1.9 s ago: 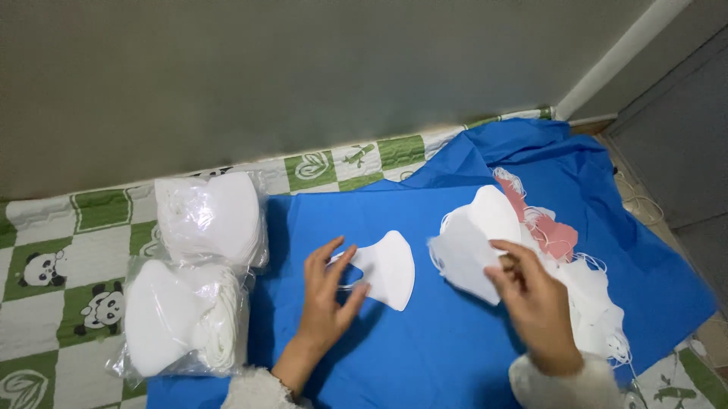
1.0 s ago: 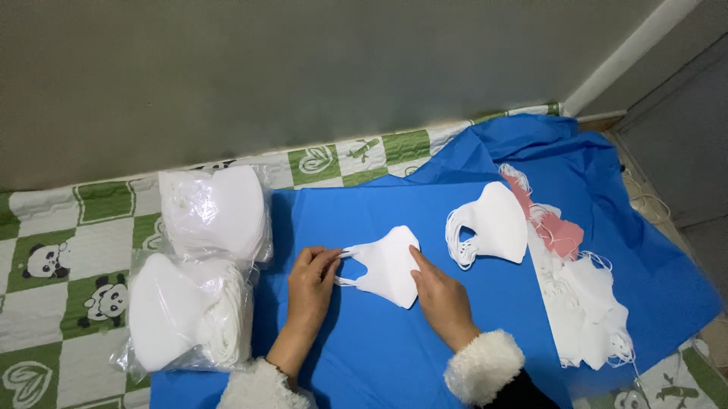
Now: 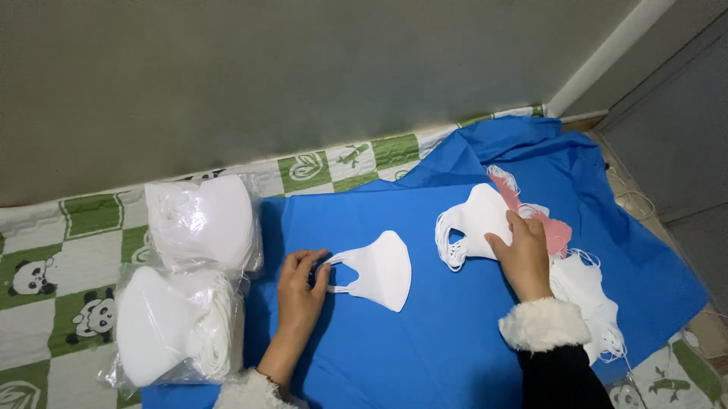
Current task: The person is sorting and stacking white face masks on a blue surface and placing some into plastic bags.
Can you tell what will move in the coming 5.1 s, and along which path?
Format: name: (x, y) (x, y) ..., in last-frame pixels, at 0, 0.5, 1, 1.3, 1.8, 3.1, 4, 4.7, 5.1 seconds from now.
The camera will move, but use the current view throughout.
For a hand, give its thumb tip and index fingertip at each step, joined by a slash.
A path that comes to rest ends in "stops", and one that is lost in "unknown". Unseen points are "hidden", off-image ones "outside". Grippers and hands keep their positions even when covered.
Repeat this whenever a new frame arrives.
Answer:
white face mask: (483, 220) (483, 219) (474, 252) (408, 275) (383, 270) (382, 269) (382, 269) (382, 269) hidden
white face mask: hidden hidden hidden (486, 222) (486, 222) (486, 222) (482, 221) (463, 259) (376, 277)
left hand: (329, 267)/(328, 254) (327, 267)/(328, 255) (351, 280)/(346, 257) (376, 305)/(373, 265) (326, 268)/(328, 257) (329, 269)/(329, 256) (330, 272)/(330, 258) (366, 292)/(352, 250) (332, 273)/(333, 257)
right hand: (488, 234)/(509, 215) (486, 237)/(504, 221) (488, 258)/(489, 232) (444, 289)/(440, 261) (408, 283)/(404, 260) (488, 233)/(507, 214) (488, 233)/(494, 229) (489, 272)/(482, 250) (417, 285)/(416, 257)

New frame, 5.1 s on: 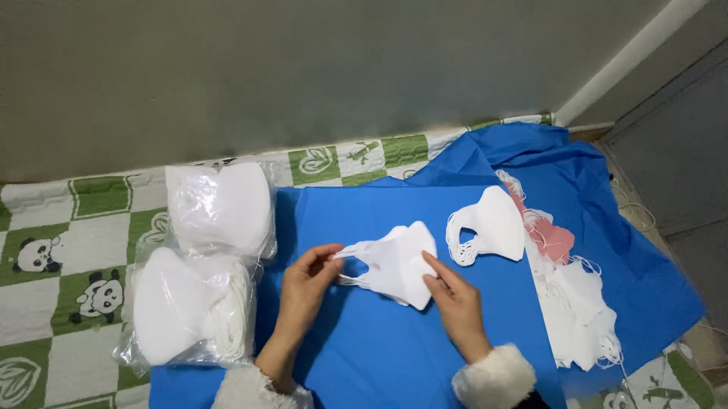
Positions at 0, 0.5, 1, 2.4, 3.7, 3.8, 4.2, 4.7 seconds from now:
white face mask: (402, 266) (397, 261) (406, 247) (406, 247) hidden hidden hidden hidden
white face mask: (498, 224) (498, 224) (498, 224) (425, 273) (394, 264) stops
left hand: (341, 266)/(342, 250) (338, 264)/(338, 248) (339, 262)/(340, 249) (384, 299)/(384, 260) (342, 261)/(338, 248) stops
right hand: (424, 282)/(424, 255) (411, 281)/(411, 257) (488, 244)/(493, 243) (453, 291)/(455, 253) (432, 273)/(436, 249) (476, 248)/(483, 234) (497, 232)/(519, 215) (501, 228)/(513, 220)

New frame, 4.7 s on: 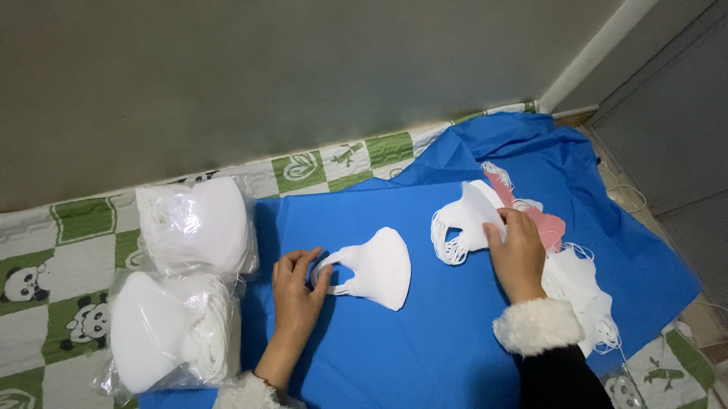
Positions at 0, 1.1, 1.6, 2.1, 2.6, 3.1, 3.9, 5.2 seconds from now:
white face mask: (481, 215) (375, 271) (376, 270) (375, 263) (375, 263) (375, 263) (375, 263) hidden
white face mask: hidden (482, 216) (482, 216) (482, 216) (482, 216) (481, 214) (400, 277) (385, 270)
left hand: (330, 269)/(322, 252) (327, 270)/(328, 258) (325, 274)/(330, 258) (328, 273)/(327, 252) (331, 271)/(325, 252) (331, 274)/(327, 254) (363, 300)/(364, 268) (334, 273)/(328, 257)
right hand: (486, 224)/(498, 216) (399, 282)/(399, 249) (398, 282)/(396, 254) (445, 252)/(451, 238) (482, 232)/(504, 215) (483, 233)/(501, 217) (435, 293)/(418, 265) (464, 247)/(469, 234)

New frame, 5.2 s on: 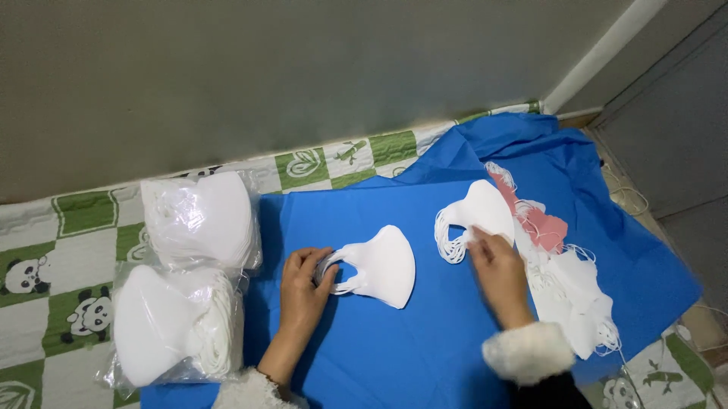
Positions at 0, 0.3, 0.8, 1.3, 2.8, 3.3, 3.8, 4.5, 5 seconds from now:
white face mask: (487, 212) (487, 212) (484, 211) (451, 257) (381, 266) (387, 260) (387, 260) (387, 260) hidden
white face mask: hidden hidden hidden (488, 213) (488, 213) (488, 213) (486, 211) (427, 279) (385, 267)
left hand: (336, 269)/(330, 253) (334, 266)/(330, 252) (335, 269)/(331, 252) (384, 307)/(355, 245) (332, 272)/(332, 257) (340, 273)/(330, 252) (340, 274)/(331, 252) (370, 314)/(342, 239) (332, 271)/(331, 256)
right hand: (467, 244)/(471, 231) (489, 224)/(513, 205) (492, 230)/(506, 209) (476, 273)/(465, 267) (405, 284)/(408, 251) (494, 231)/(512, 212) (493, 229)/(508, 209) (466, 300)/(453, 268) (410, 283)/(405, 258)

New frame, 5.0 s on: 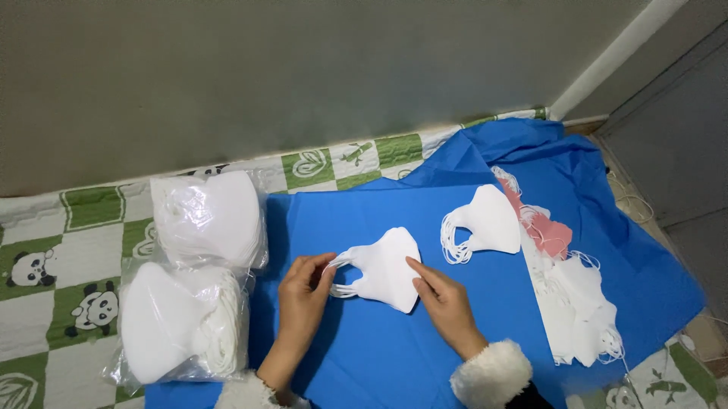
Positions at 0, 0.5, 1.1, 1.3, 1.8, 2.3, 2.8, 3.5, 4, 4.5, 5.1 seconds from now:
white face mask: (494, 219) (494, 219) (494, 219) (490, 216) (473, 252) (392, 274) (390, 268) (395, 266) (398, 259) stops
left hand: (335, 271)/(335, 257) (335, 277)/(336, 260) (346, 277)/(332, 251) (346, 276)/(332, 252) (362, 286)/(348, 248) (331, 268)/(333, 259) (345, 274)/(338, 250) (334, 275)/(336, 257) (345, 276)/(335, 251) stops
right hand: (413, 285)/(408, 260) (411, 284)/(404, 260) (495, 234)/(512, 215) (495, 234)/(513, 210) (502, 260)/(500, 250) (418, 283)/(424, 245) (410, 280)/(411, 250) (410, 280)/(409, 254) (502, 234)/(520, 214) (495, 235)/(511, 213) (489, 249)/(490, 212)

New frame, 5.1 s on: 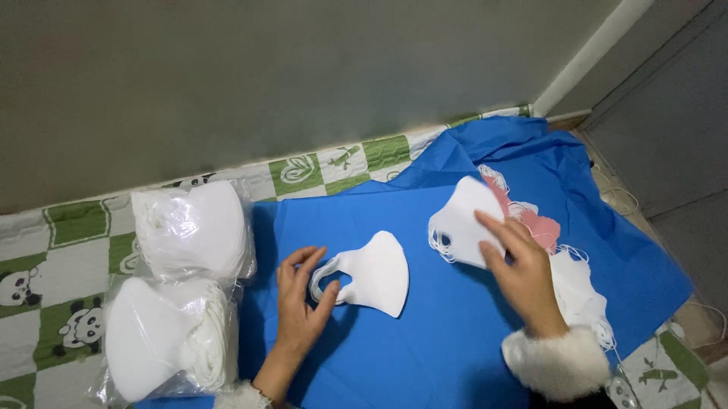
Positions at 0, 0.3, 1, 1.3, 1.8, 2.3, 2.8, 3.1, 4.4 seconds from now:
white face mask: (471, 222) (400, 279) (378, 276) (379, 276) (381, 273) (381, 273) (381, 273) (381, 273) hidden
white face mask: hidden (483, 218) (483, 218) (483, 218) (483, 218) (483, 218) (481, 213) (483, 213) (379, 275)
left hand: (340, 285)/(326, 252) (361, 305)/(363, 281) (332, 280)/(330, 264) (325, 279)/(326, 265) (331, 280)/(327, 256) (334, 279)/(327, 257) (335, 282)/(327, 257) (337, 280)/(326, 254) (346, 287)/(325, 250)
right hand: (479, 250)/(479, 213) (438, 298)/(422, 270) (399, 289)/(398, 264) (400, 289)/(399, 265) (441, 265)/(443, 247) (487, 233)/(505, 213) (490, 230)/(501, 223) (499, 227)/(499, 228) (403, 288)/(401, 257)

